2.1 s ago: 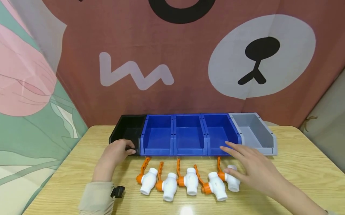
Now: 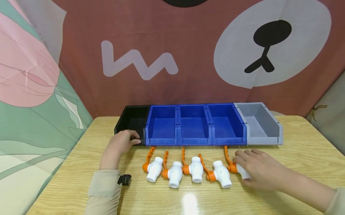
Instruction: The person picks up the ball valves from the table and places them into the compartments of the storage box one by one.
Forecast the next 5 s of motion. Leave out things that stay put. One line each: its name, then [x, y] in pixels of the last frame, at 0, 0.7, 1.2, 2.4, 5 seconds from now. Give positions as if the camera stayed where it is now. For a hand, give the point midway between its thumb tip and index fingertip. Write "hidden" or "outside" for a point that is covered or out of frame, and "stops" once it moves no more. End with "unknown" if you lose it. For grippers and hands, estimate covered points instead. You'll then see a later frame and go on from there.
white ball valve with orange handle: [243, 170] [258, 169] [265, 158] [266, 125] hidden
right hand: [239, 171] [255, 173] [261, 162] [264, 131] unknown

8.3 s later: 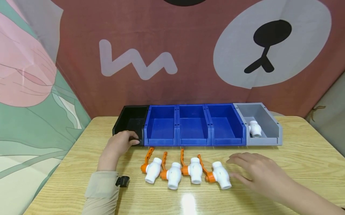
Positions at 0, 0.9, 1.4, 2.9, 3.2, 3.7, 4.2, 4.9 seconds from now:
white ball valve with orange handle: [220, 175] [220, 175] [220, 175] [226, 175] [229, 172] [234, 161] [236, 148] [234, 132]
right hand: [230, 169] [215, 178] [213, 181] [219, 180] [223, 177] [229, 168] [233, 154] [231, 138]

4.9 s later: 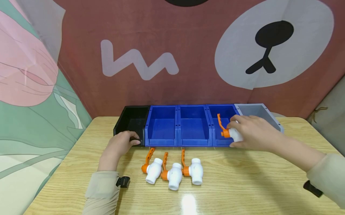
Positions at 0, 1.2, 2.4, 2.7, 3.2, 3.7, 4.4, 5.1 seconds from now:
white ball valve with orange handle: [235, 133] [226, 124] [223, 128] stops
right hand: [232, 139] [223, 129] [221, 133] [221, 133] [221, 132] [220, 132] [221, 130] [223, 129]

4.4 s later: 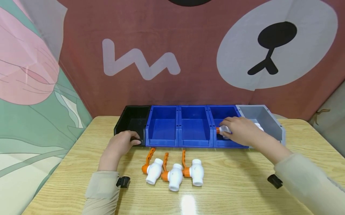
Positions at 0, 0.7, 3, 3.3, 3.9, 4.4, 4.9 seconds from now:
right hand: [223, 131] [224, 130] [261, 131] [262, 139] [260, 144] stops

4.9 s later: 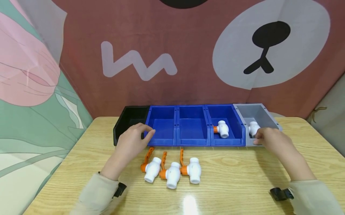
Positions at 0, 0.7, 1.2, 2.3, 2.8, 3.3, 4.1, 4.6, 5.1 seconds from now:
white ball valve with orange handle: [194, 170] [194, 170] [194, 170] [195, 171] [195, 171] [199, 169] [196, 149] [199, 136] [197, 128]
left hand: [155, 133] [191, 151] [204, 168] [202, 179] [201, 179] [204, 176] [201, 154] [205, 141] [204, 133]

